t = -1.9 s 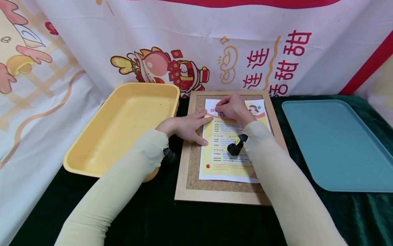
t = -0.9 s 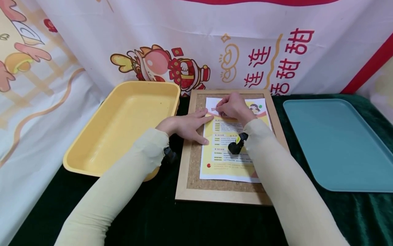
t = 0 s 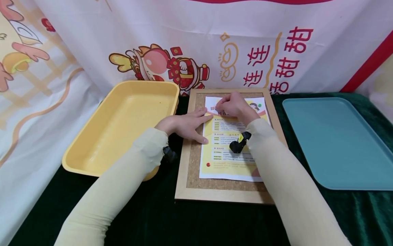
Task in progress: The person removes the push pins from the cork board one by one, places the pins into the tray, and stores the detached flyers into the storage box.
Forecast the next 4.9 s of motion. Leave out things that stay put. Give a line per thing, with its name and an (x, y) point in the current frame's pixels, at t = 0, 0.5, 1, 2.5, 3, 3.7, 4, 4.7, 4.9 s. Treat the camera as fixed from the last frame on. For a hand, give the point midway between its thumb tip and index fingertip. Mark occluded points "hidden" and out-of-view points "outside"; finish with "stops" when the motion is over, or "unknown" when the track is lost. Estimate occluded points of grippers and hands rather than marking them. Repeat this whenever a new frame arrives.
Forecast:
right hand: (213, 107) (214, 107) (215, 108) (218, 115) (224, 114) (232, 106) (236, 102) (251, 94) (256, 91)

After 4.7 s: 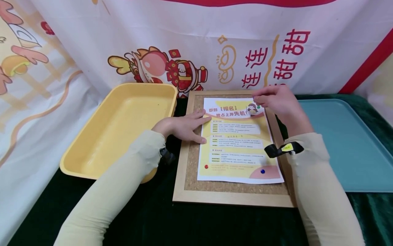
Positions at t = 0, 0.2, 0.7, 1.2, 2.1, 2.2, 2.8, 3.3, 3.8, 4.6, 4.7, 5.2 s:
right hand: (249, 95) (254, 92) (263, 90) (265, 92) (273, 98) (274, 99) (281, 102) (285, 105) (288, 107) stops

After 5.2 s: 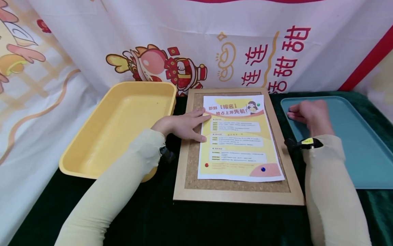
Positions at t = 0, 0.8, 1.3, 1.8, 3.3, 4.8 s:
right hand: (288, 106) (289, 106) (288, 106) (288, 106) (260, 96) (254, 105)

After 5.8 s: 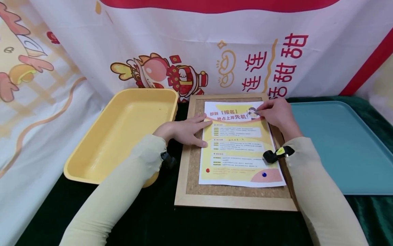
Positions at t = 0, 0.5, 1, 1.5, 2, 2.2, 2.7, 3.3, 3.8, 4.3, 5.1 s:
right hand: (254, 111) (259, 107) (263, 106) (267, 105) (270, 105) (273, 104) (278, 110) (279, 109) (288, 107) (293, 108) (291, 117)

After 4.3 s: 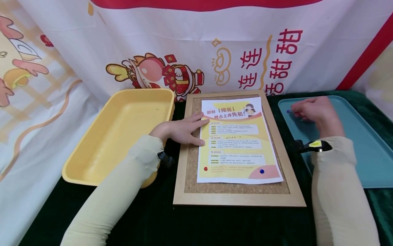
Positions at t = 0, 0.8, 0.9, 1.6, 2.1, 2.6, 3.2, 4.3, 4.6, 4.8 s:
right hand: (289, 105) (288, 113) stops

